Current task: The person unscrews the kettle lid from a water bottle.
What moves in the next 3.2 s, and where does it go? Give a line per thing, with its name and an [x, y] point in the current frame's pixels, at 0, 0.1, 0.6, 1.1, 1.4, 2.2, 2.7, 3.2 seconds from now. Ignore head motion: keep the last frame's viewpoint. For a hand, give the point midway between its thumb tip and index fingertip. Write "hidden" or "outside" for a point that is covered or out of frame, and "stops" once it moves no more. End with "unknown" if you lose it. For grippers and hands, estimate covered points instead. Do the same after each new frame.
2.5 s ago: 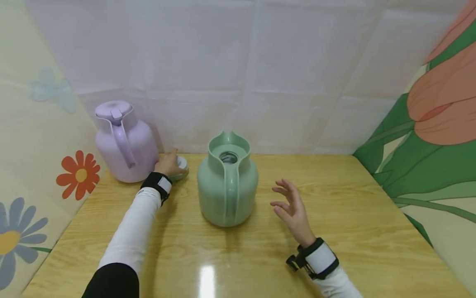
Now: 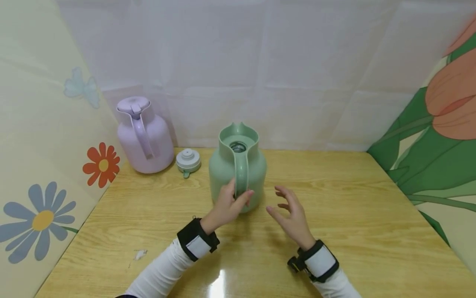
green kettle: [237, 169] [236, 167] [229, 158] [223, 146] [221, 140] [219, 135] stops
left hand: [261, 190] [259, 187] [249, 174] [239, 155] [236, 147] [233, 141] [207, 136] [166, 136]
right hand: [281, 197] [280, 198] [278, 200] [274, 202] [274, 203] stops

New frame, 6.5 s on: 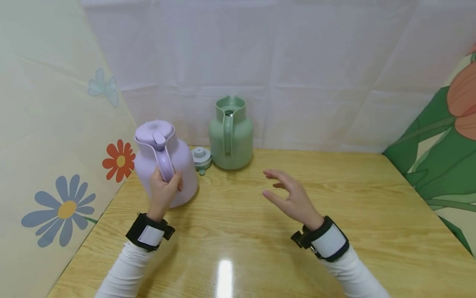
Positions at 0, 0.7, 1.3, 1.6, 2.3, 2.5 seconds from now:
purple kettle: [165, 168] [174, 175] [191, 180] [202, 182] [230, 184] [235, 184]
purple kettle lid: [155, 132] [165, 139] [184, 143] [199, 146] [231, 149] [234, 148]
left hand: [187, 173] [198, 187] [218, 194] [231, 199] [258, 205] [264, 205]
right hand: [274, 183] [274, 186] [273, 187] [272, 186] [264, 157] [253, 155]

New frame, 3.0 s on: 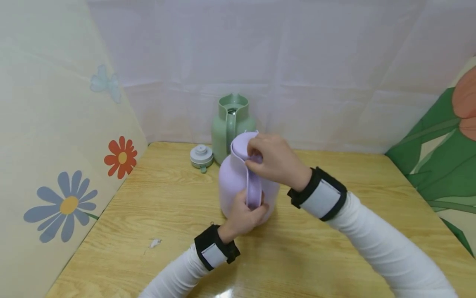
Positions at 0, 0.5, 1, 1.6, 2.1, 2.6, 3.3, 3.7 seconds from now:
purple kettle: [248, 182] [259, 182] stops
purple kettle lid: [247, 146] [260, 144] [262, 145] stops
left hand: [275, 204] [286, 204] stops
right hand: [259, 160] [276, 160] [277, 162] [279, 163] [282, 163] [290, 161] [296, 156] [297, 147]

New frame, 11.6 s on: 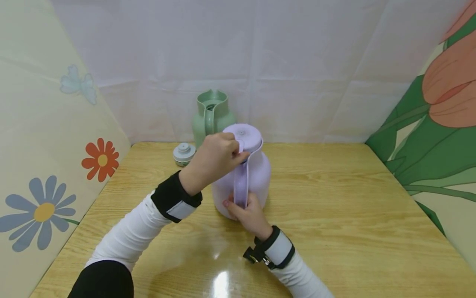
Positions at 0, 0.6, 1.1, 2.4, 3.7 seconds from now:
left hand: [250, 157] [236, 167] [258, 185] [258, 190] [258, 190]
right hand: [237, 206] [250, 194] [264, 158] [252, 152] [261, 133]

